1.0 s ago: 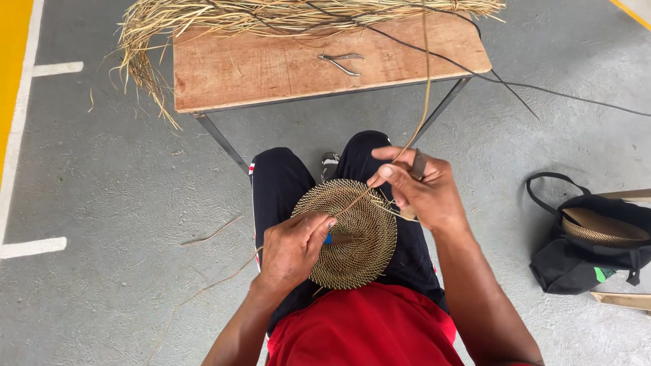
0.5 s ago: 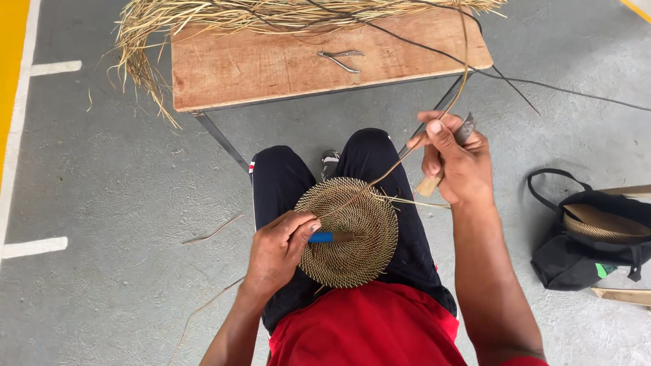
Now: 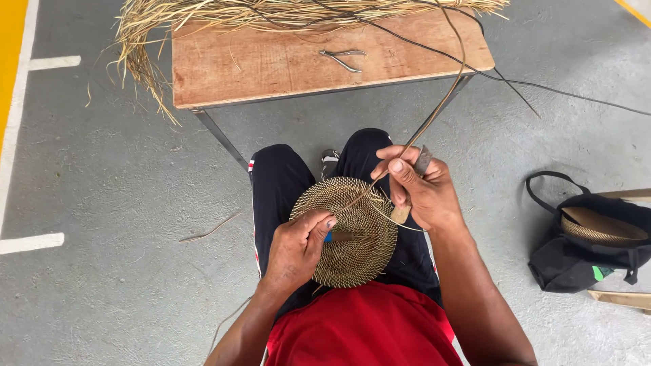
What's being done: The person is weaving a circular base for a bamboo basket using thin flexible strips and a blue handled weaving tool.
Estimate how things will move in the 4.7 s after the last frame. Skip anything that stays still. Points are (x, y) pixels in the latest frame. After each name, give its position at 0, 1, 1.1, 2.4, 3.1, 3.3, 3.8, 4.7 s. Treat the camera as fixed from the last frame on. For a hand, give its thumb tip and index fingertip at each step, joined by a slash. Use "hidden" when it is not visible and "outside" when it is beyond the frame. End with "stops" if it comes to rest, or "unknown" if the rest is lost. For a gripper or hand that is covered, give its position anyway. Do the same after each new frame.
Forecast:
long thin brown weaving strip: (374, 182) (370, 184) (372, 184) (375, 180) (375, 195) (378, 196) (365, 194) (370, 198)
wooden-handled knife: (412, 183) (406, 181) (409, 181) (415, 174) (397, 195) (397, 197) (394, 193) (397, 200)
left hand: (332, 220)/(333, 215) (347, 229)/(347, 225) (347, 228)/(347, 223) (341, 229)/(343, 223) (357, 230)/(358, 222) (354, 231)/(355, 222) (350, 222)/(350, 216) (347, 228)/(349, 221)
right hand: (398, 160)/(386, 160) (394, 151)/(380, 160) (395, 154)/(384, 166) (393, 152)/(381, 143) (383, 171)/(370, 170) (385, 174)/(372, 163) (369, 180)/(362, 166) (378, 181)/(367, 173)

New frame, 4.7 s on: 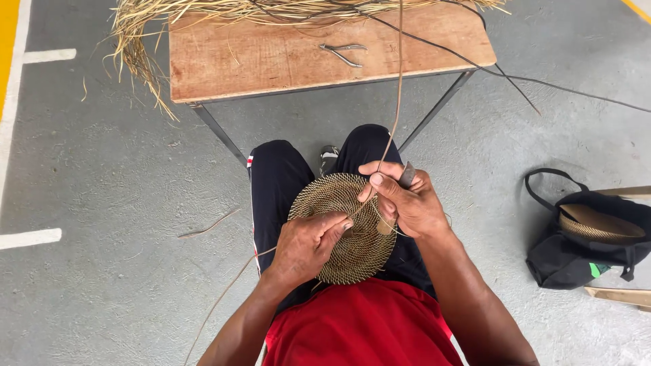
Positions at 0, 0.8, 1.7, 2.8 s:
long thin brown weaving strip: (370, 195) (392, 193) (358, 188) (367, 184)
wooden-handled knife: (398, 197) (424, 182) (390, 195) (402, 185)
left hand: (347, 225)/(349, 218) (337, 224)/(341, 218) (348, 206)/(350, 201) (348, 213)/(351, 208)
right hand: (378, 178)/(367, 170) (410, 159)/(400, 154) (361, 189)/(351, 178) (385, 163)/(368, 157)

